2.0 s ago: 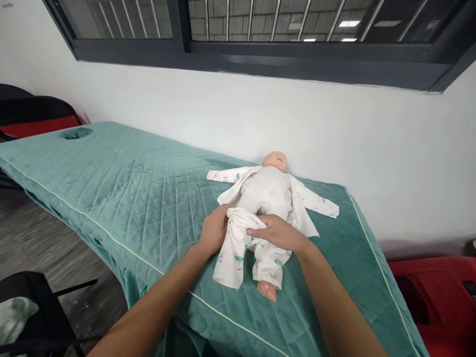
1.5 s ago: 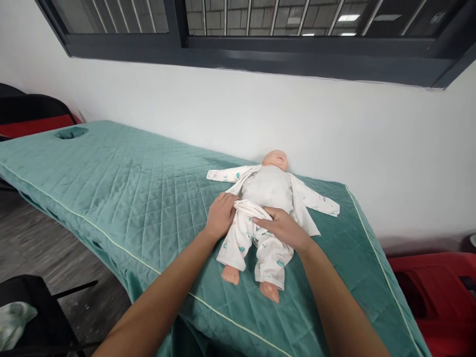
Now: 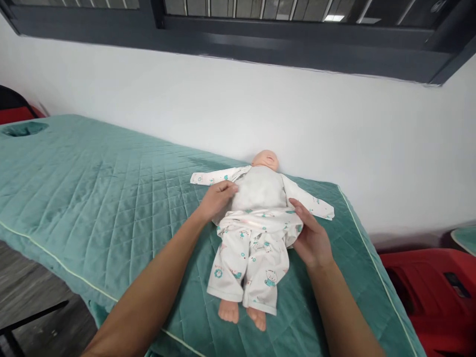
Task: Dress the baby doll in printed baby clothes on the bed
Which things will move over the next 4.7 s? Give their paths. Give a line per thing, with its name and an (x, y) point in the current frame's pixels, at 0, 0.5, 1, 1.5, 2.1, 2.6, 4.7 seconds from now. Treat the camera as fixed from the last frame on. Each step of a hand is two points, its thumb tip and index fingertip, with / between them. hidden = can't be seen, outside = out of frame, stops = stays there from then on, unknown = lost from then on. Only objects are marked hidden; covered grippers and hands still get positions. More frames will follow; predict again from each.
baby doll: (260, 191) (260, 191) (260, 191) (260, 191) (260, 191) (258, 183) (261, 182)
left hand: (239, 187)/(237, 193) (255, 213)/(255, 213) (237, 191)/(232, 196) (233, 211)/(232, 206) (230, 204)/(231, 201) unknown
right hand: (293, 206)/(288, 201) (269, 211)/(269, 207) (286, 204)/(284, 207) (283, 215)/(285, 212) (283, 217)/(285, 213) (281, 213)/(282, 210) (279, 208)/(280, 205)

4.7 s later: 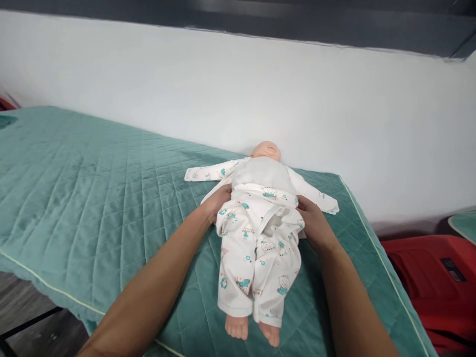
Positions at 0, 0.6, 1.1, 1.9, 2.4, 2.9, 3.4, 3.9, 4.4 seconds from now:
right hand: (283, 204)/(282, 200) (283, 203)/(281, 195) (286, 205)/(280, 201) (290, 200)/(291, 197) (276, 209)/(285, 208) (282, 176)/(286, 185) (286, 190)/(288, 200) (289, 207)/(289, 207) (289, 199)/(291, 200)

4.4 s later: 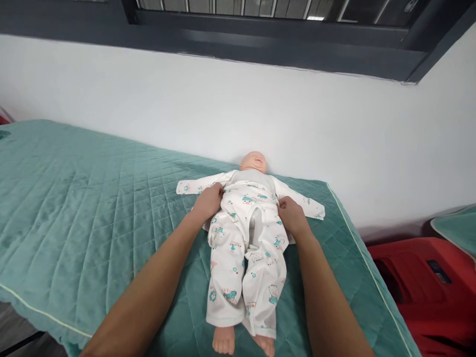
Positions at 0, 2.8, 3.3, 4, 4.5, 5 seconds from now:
left hand: (221, 194)/(223, 195) (235, 191)/(235, 198) (235, 192)/(238, 195) (229, 198)/(232, 191) (228, 179)/(231, 178) (248, 187)/(242, 186)
right hand: (278, 207)/(280, 208) (258, 207)/(257, 198) (263, 206)/(260, 202) (271, 200)/(270, 195) (275, 189)/(275, 191) (261, 187)/(266, 193)

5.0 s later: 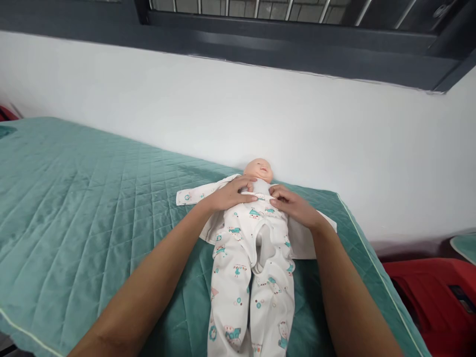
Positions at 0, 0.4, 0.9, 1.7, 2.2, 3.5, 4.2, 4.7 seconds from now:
white printed baby pants: (253, 268) (251, 261) (251, 261) (252, 258) (250, 257) (258, 281) (252, 259) (249, 283)
left hand: (257, 198)/(249, 196) (250, 181)/(245, 182) (236, 190)/(234, 194) (231, 185)/(231, 188) (221, 211)/(231, 199) outside (214, 341)/(218, 337) outside
right hand: (271, 199)/(276, 205) (267, 183)/(271, 189) (276, 196)/(279, 200) (279, 193)/(278, 195) (287, 225)/(282, 206) outside (246, 343)/(236, 342) outside

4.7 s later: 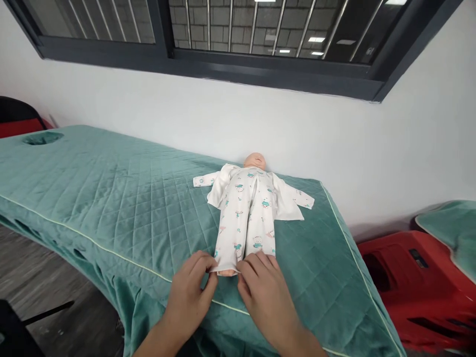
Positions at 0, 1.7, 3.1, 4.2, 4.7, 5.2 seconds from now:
white printed baby pants: (248, 218) (256, 213) (251, 215) stops
left hand: (213, 268)/(217, 270) (245, 215)/(247, 214) (235, 220)/(242, 214) (215, 195)/(213, 192) (216, 189)/(210, 196) (209, 184)/(212, 184)
right hand: (242, 271)/(238, 275) (275, 222)/(269, 218) (268, 231)/(260, 227) (293, 202)/(293, 200) (278, 202)/(283, 196) (299, 188)/(295, 189)

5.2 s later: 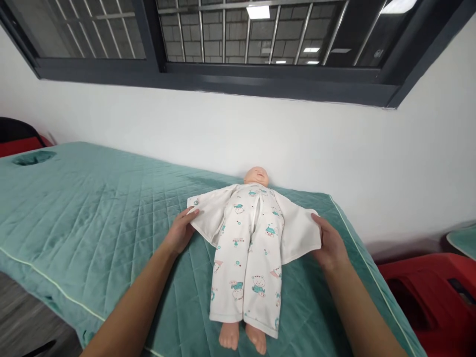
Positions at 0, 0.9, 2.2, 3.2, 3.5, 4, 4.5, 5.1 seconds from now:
white printed baby shirt: (292, 224) (257, 207) (252, 215) (251, 222) stops
left hand: (199, 209)/(205, 206) (243, 223)/(246, 228) (253, 182)/(256, 185) (255, 184)/(257, 185) (256, 184)/(256, 187) (257, 186)/(258, 183) (255, 190)/(258, 179) (253, 189)/(260, 188)
right hand: (307, 212)/(303, 212) (266, 228)/(268, 240) (263, 182)/(259, 184) (260, 187)/(256, 185) (260, 186)/(256, 186) (258, 190)/(256, 188) (259, 191)/(259, 188) (264, 189)/(259, 189)

